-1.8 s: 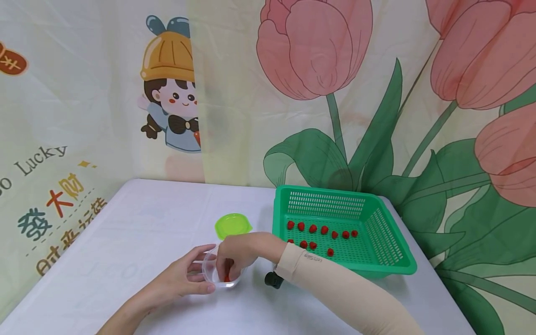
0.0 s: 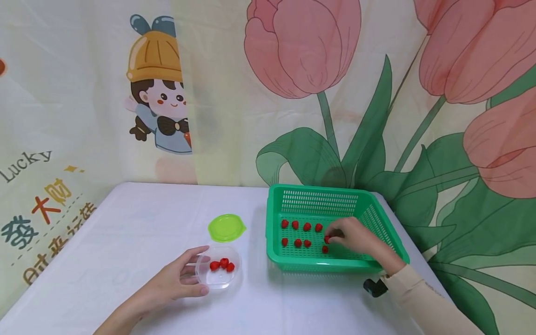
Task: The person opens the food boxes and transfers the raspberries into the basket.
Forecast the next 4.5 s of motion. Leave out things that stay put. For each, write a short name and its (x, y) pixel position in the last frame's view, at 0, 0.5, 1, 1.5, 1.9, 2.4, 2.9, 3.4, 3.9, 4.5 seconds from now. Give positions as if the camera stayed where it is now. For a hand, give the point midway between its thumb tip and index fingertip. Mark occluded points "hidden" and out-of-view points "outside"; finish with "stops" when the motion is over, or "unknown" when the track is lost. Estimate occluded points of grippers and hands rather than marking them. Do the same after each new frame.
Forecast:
right hand: (312, 237) (315, 243) (311, 244) (310, 243) (311, 241) (301, 230) (253, 230) (221, 246) (212, 256) (213, 264)

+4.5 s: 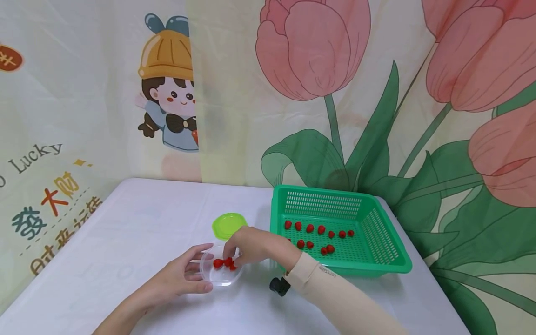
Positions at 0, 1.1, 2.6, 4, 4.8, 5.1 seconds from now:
red raspberry: (233, 266) (234, 271) (228, 277) (256, 241) (324, 236) (335, 239)
right hand: (217, 261) (218, 265) (216, 276) (243, 241) (309, 236) (320, 238)

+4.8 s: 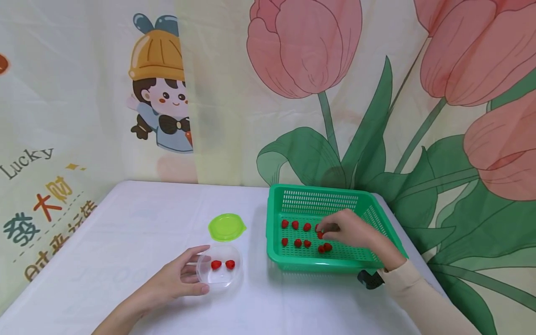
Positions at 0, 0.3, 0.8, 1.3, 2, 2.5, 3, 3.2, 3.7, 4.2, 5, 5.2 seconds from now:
red raspberry: (320, 234) (331, 237) (335, 242) stops
right hand: (306, 235) (317, 236) (320, 240) (319, 242) (316, 235) (283, 231) (251, 234) (238, 238) (222, 247) (216, 257) (213, 266) (213, 267)

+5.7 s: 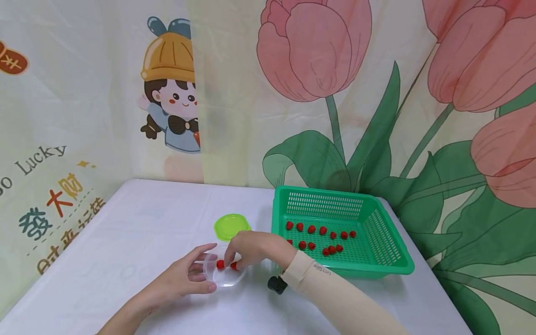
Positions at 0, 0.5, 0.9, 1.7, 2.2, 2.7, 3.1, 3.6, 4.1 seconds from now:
red raspberry: (234, 265) (234, 267) (235, 266) (236, 262) (251, 245) (283, 229) (310, 231) (334, 237) (347, 243)
right hand: (219, 267) (220, 269) (220, 266) (222, 262) (236, 245) (268, 229) (294, 230) (319, 236) (330, 241)

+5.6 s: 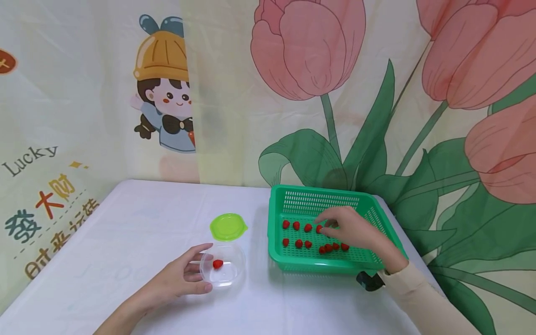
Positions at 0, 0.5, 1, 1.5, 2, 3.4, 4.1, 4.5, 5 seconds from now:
right hand: (303, 228) (251, 232) (221, 245) (215, 250) (210, 256) (204, 266) stops

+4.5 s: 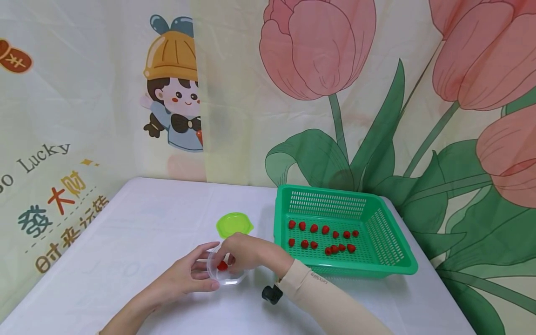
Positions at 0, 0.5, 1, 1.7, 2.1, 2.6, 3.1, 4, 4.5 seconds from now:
red raspberry: (222, 265) (223, 269) (222, 269) (224, 268) (228, 264) (268, 242) (326, 233) (362, 242) (360, 246)
right hand: (209, 266) (210, 268) (207, 269) (210, 267) (216, 262) (255, 243) (310, 233) (345, 241) (342, 245)

